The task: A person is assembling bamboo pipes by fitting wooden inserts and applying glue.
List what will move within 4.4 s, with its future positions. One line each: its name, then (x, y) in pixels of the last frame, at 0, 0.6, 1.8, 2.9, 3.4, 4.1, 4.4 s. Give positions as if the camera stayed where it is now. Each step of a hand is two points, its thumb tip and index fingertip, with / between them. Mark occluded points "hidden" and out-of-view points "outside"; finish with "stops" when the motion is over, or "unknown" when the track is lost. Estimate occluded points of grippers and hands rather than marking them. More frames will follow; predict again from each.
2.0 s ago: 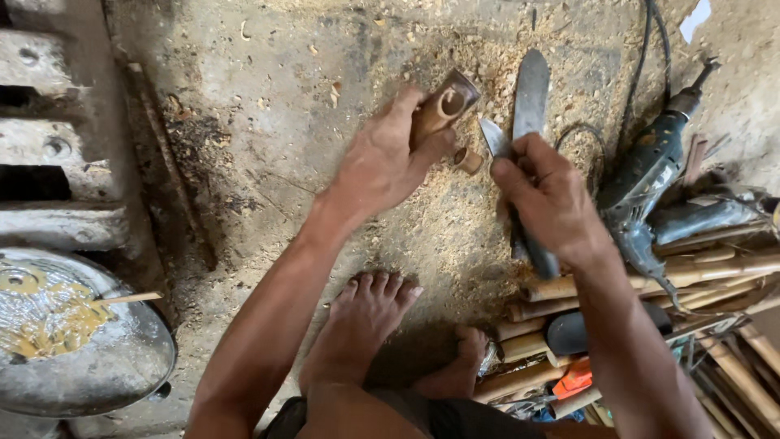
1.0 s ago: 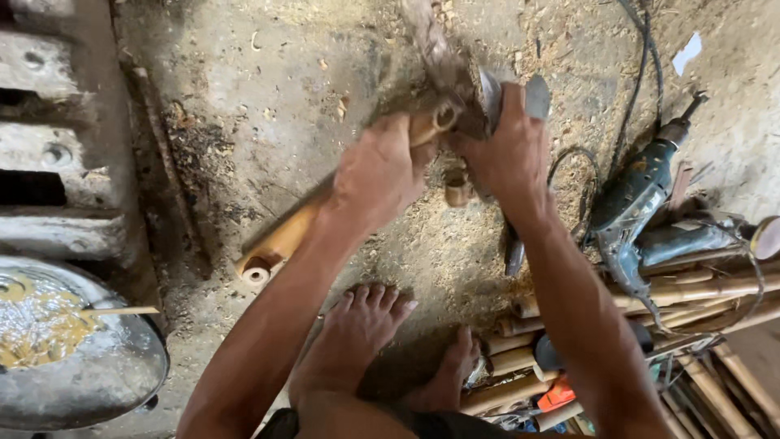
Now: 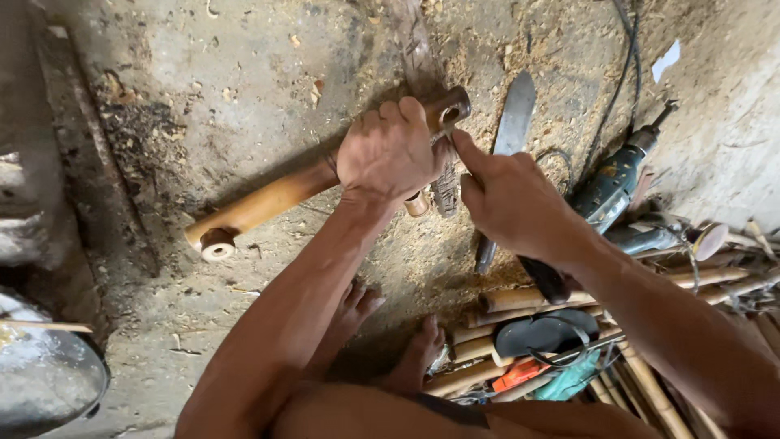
black-handled carving knife: (507, 215) (509, 210) (521, 198) (491, 213) (474, 226) (489, 224) (514, 167)
left hand: (446, 132)/(406, 129) (429, 131)/(401, 122) (447, 136)/(401, 117) (441, 138)/(402, 124) (419, 124)/(403, 121) (442, 127)/(403, 121) (458, 137)/(402, 118)
right hand: (463, 187)/(452, 146) (466, 188)/(448, 149) (477, 177)/(448, 140) (460, 186)/(448, 142) (445, 178)/(437, 135) (453, 175)/(445, 131) (488, 172)/(461, 138)

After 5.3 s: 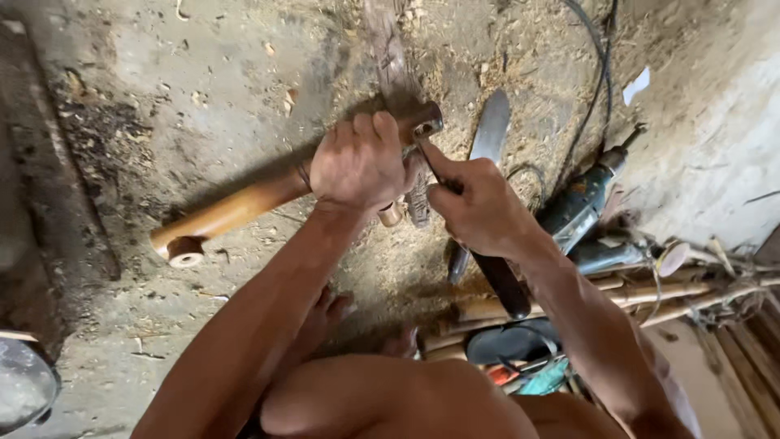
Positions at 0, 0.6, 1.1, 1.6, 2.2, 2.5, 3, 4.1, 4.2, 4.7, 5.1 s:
black-handled carving knife: (472, 229) (446, 239) (436, 235) (443, 237) (448, 226) (458, 229) (490, 225) (446, 238) (461, 229) (482, 229) (499, 219)
left hand: (412, 142)/(379, 126) (399, 129)/(380, 132) (401, 129)/(379, 129) (410, 138)/(382, 131) (402, 126)/(385, 130) (428, 145)/(385, 122) (437, 148)/(382, 125) (431, 157)/(380, 128) (436, 155)/(382, 129) (438, 153)/(383, 124) (446, 151)/(384, 135)
right hand: (436, 197)/(419, 153) (420, 177)/(413, 144) (418, 171)/(409, 145) (418, 177)/(417, 143) (424, 174)/(415, 146) (433, 176)/(424, 159) (447, 173)/(426, 151) (432, 185)/(428, 147) (440, 180)/(432, 143) (445, 174)/(431, 143) (457, 175)/(439, 152)

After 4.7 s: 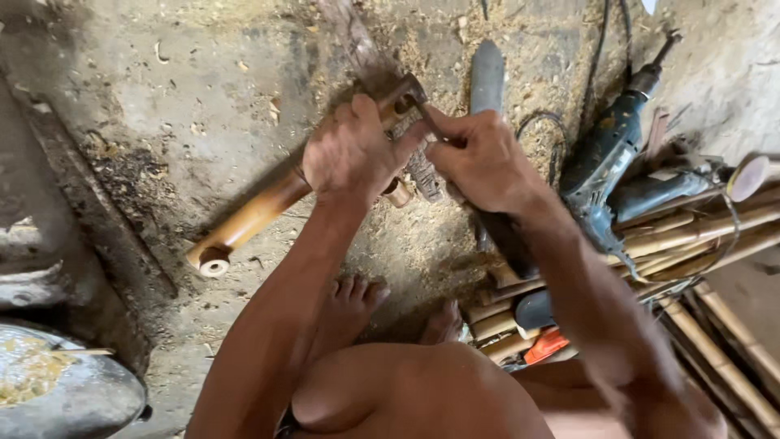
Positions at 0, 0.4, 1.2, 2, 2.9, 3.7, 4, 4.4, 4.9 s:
black-handled carving knife: (478, 198) (493, 185) (496, 167) (465, 201) (453, 204) (447, 209) (445, 219) (427, 205) (430, 201)
left hand: (424, 131)/(364, 114) (430, 127)/(366, 124) (427, 123)/(361, 123) (413, 134)/(364, 120) (410, 137)/(363, 117) (397, 117)/(369, 119) (399, 137)/(368, 120) (371, 118)/(362, 123) (374, 114)/(363, 120)
right hand: (427, 150)/(411, 123) (438, 149)/(420, 130) (431, 162)/(427, 168) (419, 157)/(396, 133) (415, 153)/(398, 137) (409, 156)/(387, 136) (407, 161)/(397, 139) (397, 146)/(392, 125) (401, 143)/(394, 131)

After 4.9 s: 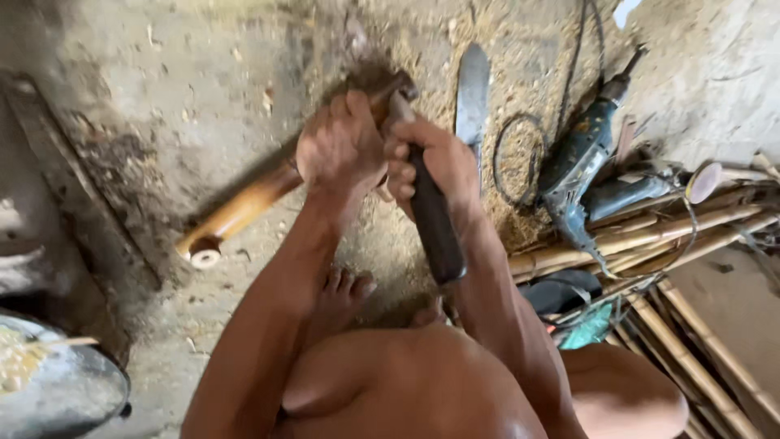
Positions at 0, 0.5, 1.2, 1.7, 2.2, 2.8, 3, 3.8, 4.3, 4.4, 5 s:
black-handled carving knife: (424, 193) (411, 191) (403, 200) (398, 195) (471, 178) (490, 140) (484, 156) (477, 170) (443, 201) (431, 203) (473, 179)
left hand: (369, 110)/(358, 116) (367, 113)/(359, 116) (366, 110)/(361, 116) (366, 118)/(353, 109) (410, 112)/(355, 120) (412, 112)/(357, 133) (413, 113)/(354, 126) (421, 115)/(360, 121) (419, 131)/(357, 109) (417, 133)/(358, 112) (416, 127)/(361, 116)
right hand: (396, 137)/(390, 126) (388, 138)/(381, 128) (390, 144)/(389, 119) (383, 138)/(377, 135) (410, 144)/(406, 153) (420, 129)/(416, 144) (428, 130)/(407, 128) (427, 140)/(407, 111) (419, 158)/(406, 135) (416, 151)/(397, 132) (428, 144)/(408, 120)

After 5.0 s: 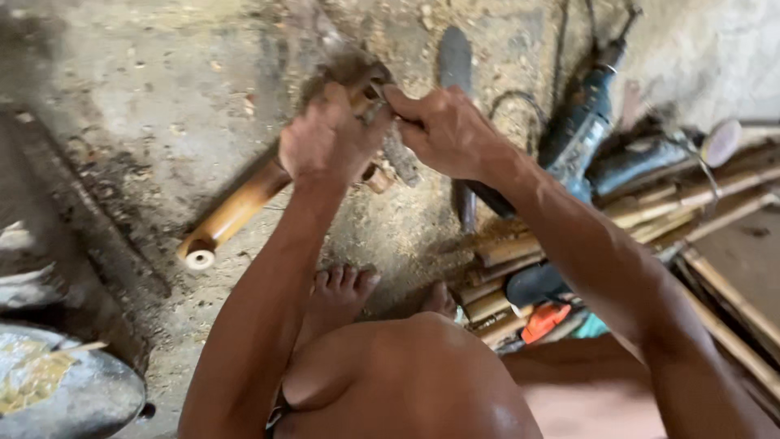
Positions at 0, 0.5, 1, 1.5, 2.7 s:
brown bamboo pipe with side holes: (282, 168) (280, 167) (282, 166) (276, 158) (284, 149)
black-handled carving knife: (451, 159) (464, 148) (425, 178) (431, 163) (418, 169)
left hand: (392, 113)/(337, 108) (399, 111)/(337, 108) (375, 111)/(339, 105) (367, 111)/(337, 105) (380, 111)/(348, 106)
right hand: (401, 128)/(380, 105) (407, 132)/(387, 115) (377, 128)/(367, 132) (386, 129)/(377, 132) (375, 119)/(376, 116)

